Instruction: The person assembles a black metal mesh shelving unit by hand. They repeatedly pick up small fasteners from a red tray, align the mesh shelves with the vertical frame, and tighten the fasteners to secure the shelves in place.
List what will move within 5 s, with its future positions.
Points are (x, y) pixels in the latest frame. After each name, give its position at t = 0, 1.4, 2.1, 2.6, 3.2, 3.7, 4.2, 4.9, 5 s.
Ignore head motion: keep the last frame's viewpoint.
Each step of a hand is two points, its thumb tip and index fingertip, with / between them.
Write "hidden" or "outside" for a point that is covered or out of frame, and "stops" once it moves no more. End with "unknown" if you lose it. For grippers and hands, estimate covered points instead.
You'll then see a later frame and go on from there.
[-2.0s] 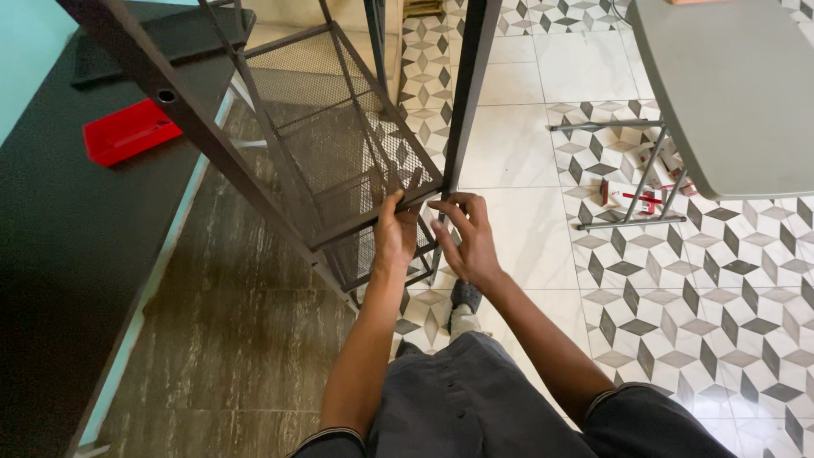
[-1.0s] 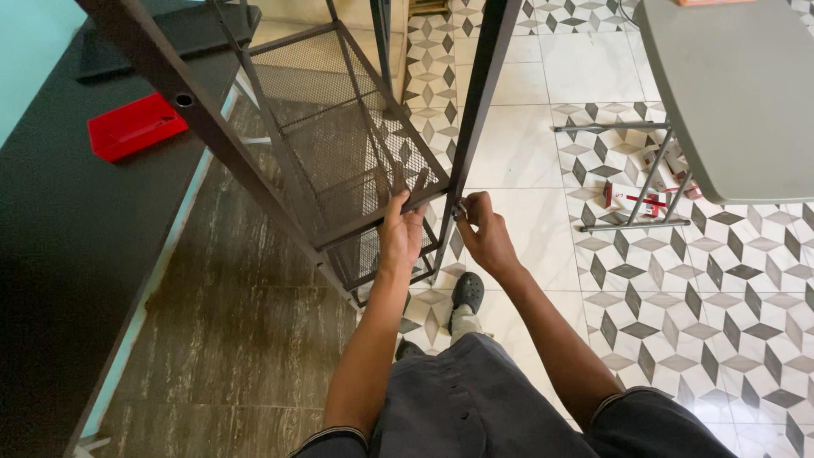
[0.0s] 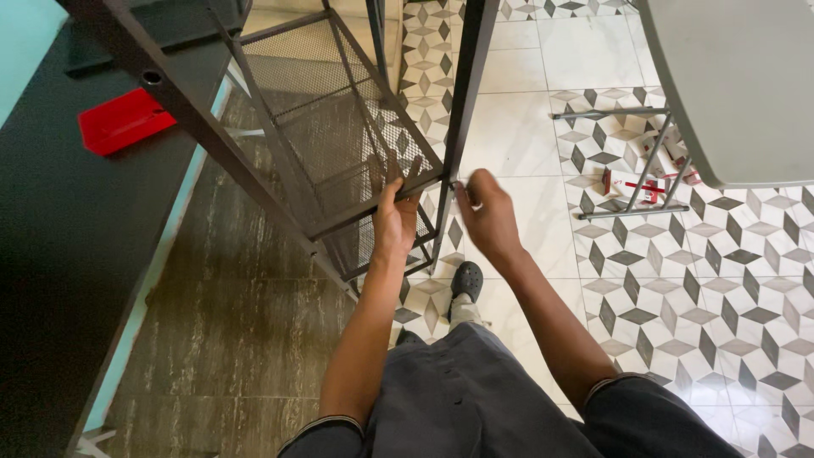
small metal hex key: (458, 187) (457, 202) (461, 198) (460, 187) (453, 194) (459, 199) (468, 202) (464, 192) (476, 194)
right hand: (459, 186)/(470, 195) (443, 212)/(461, 194) (482, 199)/(470, 212) (454, 189)/(468, 195) (444, 205)/(441, 194) (448, 203)/(454, 200) (471, 199)/(467, 196) (469, 191)/(465, 192) (467, 194)/(468, 189)

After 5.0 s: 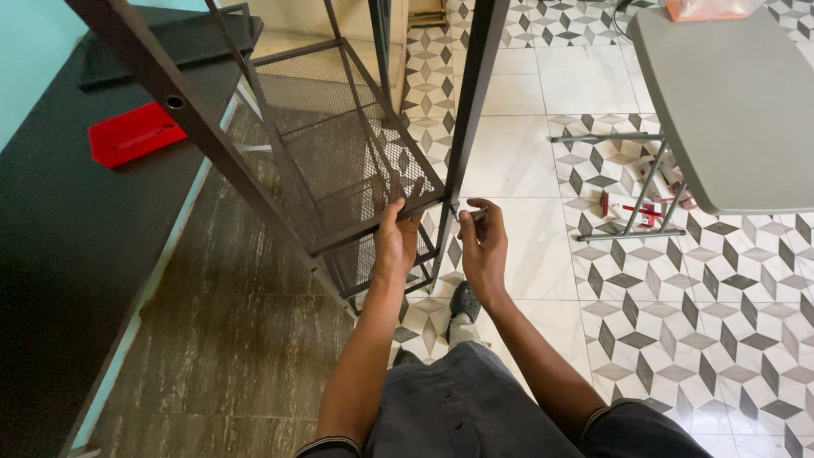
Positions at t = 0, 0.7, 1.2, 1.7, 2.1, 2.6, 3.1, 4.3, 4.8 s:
black metal mesh shelf: (338, 139) (337, 138) (338, 142) (337, 142) (337, 148) stops
small metal hex key: (472, 212) (451, 228) (456, 222) (464, 208) (448, 221) (453, 226) (456, 222) (473, 217) (468, 213)
right hand: (464, 212)/(465, 207) (437, 239)/(449, 224) (457, 230)/(460, 225) (460, 214)/(482, 194) (439, 234)/(438, 222) (440, 236)/(456, 223) (456, 229)/(459, 222) (454, 223)/(491, 201) (453, 220)/(454, 214)

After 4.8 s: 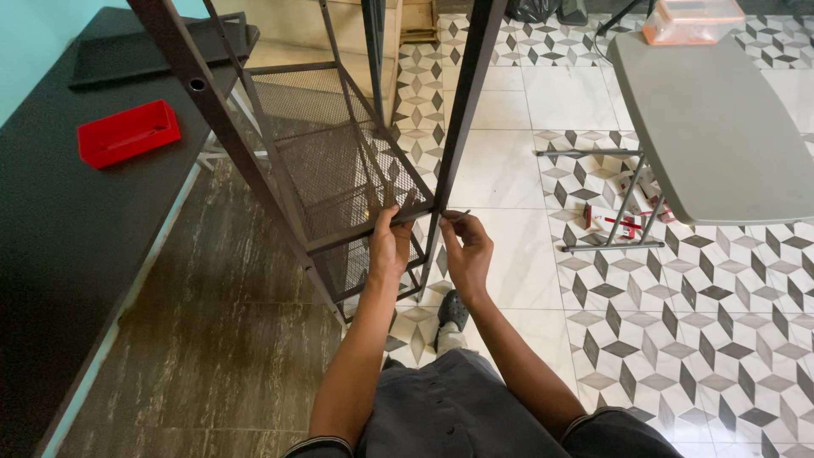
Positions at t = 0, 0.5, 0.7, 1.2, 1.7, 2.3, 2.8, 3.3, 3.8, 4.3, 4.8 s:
black metal mesh shelf: (332, 151) (332, 155) (330, 158) (323, 166) (336, 174) (326, 167) (323, 170) (282, 156) stops
small metal hex key: (458, 215) (454, 223) (459, 229) (434, 241) (428, 246) (421, 247) (422, 250) (435, 268) (449, 311) (438, 328) (371, 351)
small black screw: (441, 211) (446, 215) (450, 221) (423, 236) (417, 243) (408, 244) (408, 251) (418, 270) (430, 318) (417, 329) (350, 356)
left hand: (392, 208)/(398, 201) (391, 210)/(394, 201) (388, 215)/(391, 213) (382, 230)/(383, 229) (378, 230)/(373, 228) (381, 243)/(379, 239) (382, 253)/(370, 242) (416, 274)/(419, 267) (426, 322)/(429, 315) (414, 334)/(413, 325) (347, 362)/(349, 351)
right hand: (443, 221)/(445, 216) (455, 231)/(450, 226) (458, 236)/(453, 231) (433, 247)/(427, 243) (423, 252)/(418, 248) (419, 253)/(414, 249) (418, 257)/(413, 254) (429, 277)/(422, 271) (443, 325)/(432, 319) (434, 339)/(420, 333) (366, 366)/(352, 356)

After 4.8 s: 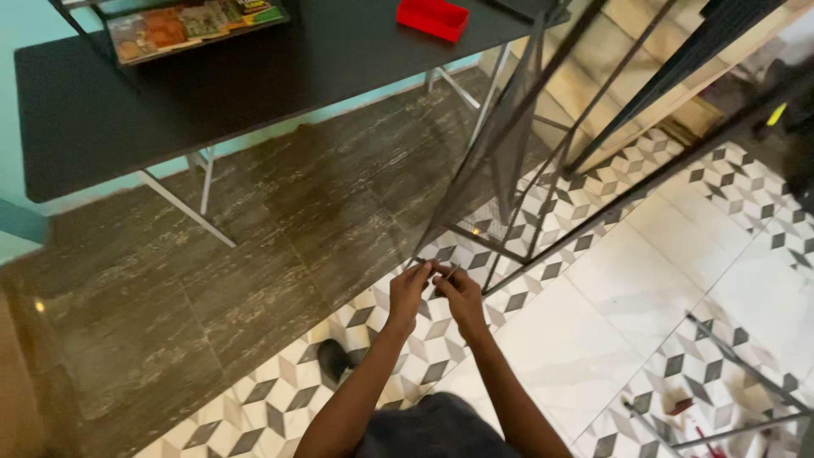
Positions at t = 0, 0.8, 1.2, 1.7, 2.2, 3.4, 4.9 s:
small metal hex key: (448, 274) (346, 179) (333, 145) (339, 120) (378, 86) (466, 25) (473, 35)
small black screw: (432, 263) (348, 179) (334, 154) (337, 133) (369, 99) (456, 45) (464, 48)
left hand: (427, 264)/(432, 263) (335, 166)/(346, 166) (321, 141)/(331, 143) (325, 120)/(331, 123) (355, 85)/(359, 90) (450, 38)/(449, 40) (460, 37)/(458, 36)
right hand: (437, 278)/(434, 265) (334, 179)/(337, 176) (322, 141)/(323, 145) (337, 117)/(332, 126) (370, 78)/(369, 91) (461, 21)/(464, 26) (471, 33)/(474, 36)

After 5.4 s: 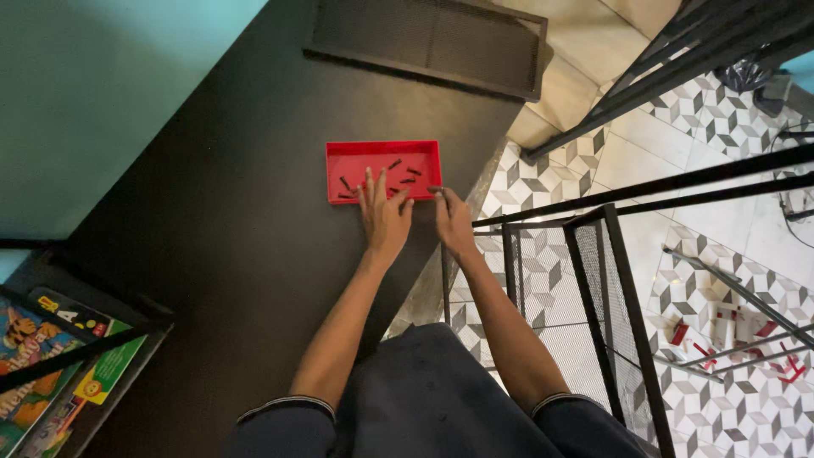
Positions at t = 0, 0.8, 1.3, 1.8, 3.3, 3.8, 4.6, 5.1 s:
black metal mesh shelf: (610, 324) (610, 324) (610, 324) (610, 324) (610, 324) (509, 308) (514, 294) (513, 317)
small metal hex key: (436, 190) (424, 248) (391, 317) (363, 372) outside outside outside outside
left hand: (412, 202)/(406, 189) (412, 266)/(412, 257) (382, 321)/(379, 311) (364, 384)/(358, 374) outside outside outside/(538, 448) outside
right hand: (440, 194)/(433, 191) (430, 243)/(428, 237) (396, 319)/(394, 315) (380, 375)/(377, 365) outside outside outside outside

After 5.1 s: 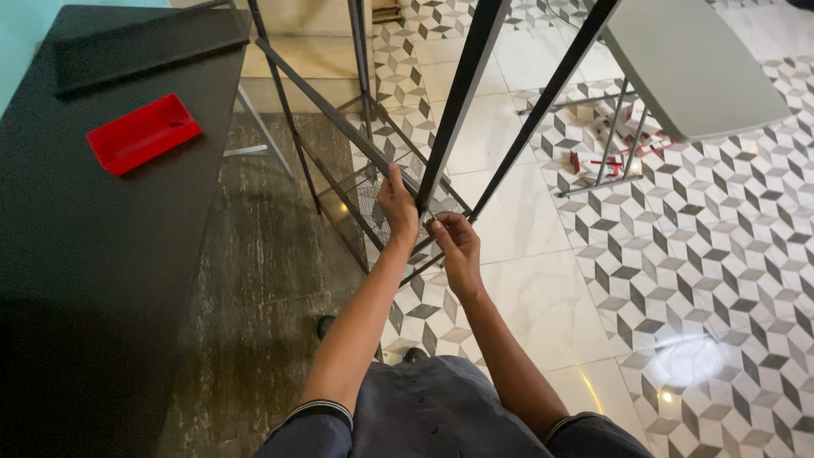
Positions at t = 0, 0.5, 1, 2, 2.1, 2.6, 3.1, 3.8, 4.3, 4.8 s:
left hand: (393, 166)/(410, 185) (402, 160)/(391, 164) (402, 164)/(401, 168) (404, 167)/(401, 168) (403, 168)/(398, 170) (405, 166)/(406, 176) stops
right hand: (436, 224)/(434, 219) (431, 221)/(429, 215) (425, 219)/(423, 215) (424, 222)/(426, 221) (424, 221)/(426, 220) (423, 217)/(422, 218) (424, 220)/(422, 219) (420, 218)/(418, 218) (426, 221)/(427, 221) (435, 218)/(434, 228)

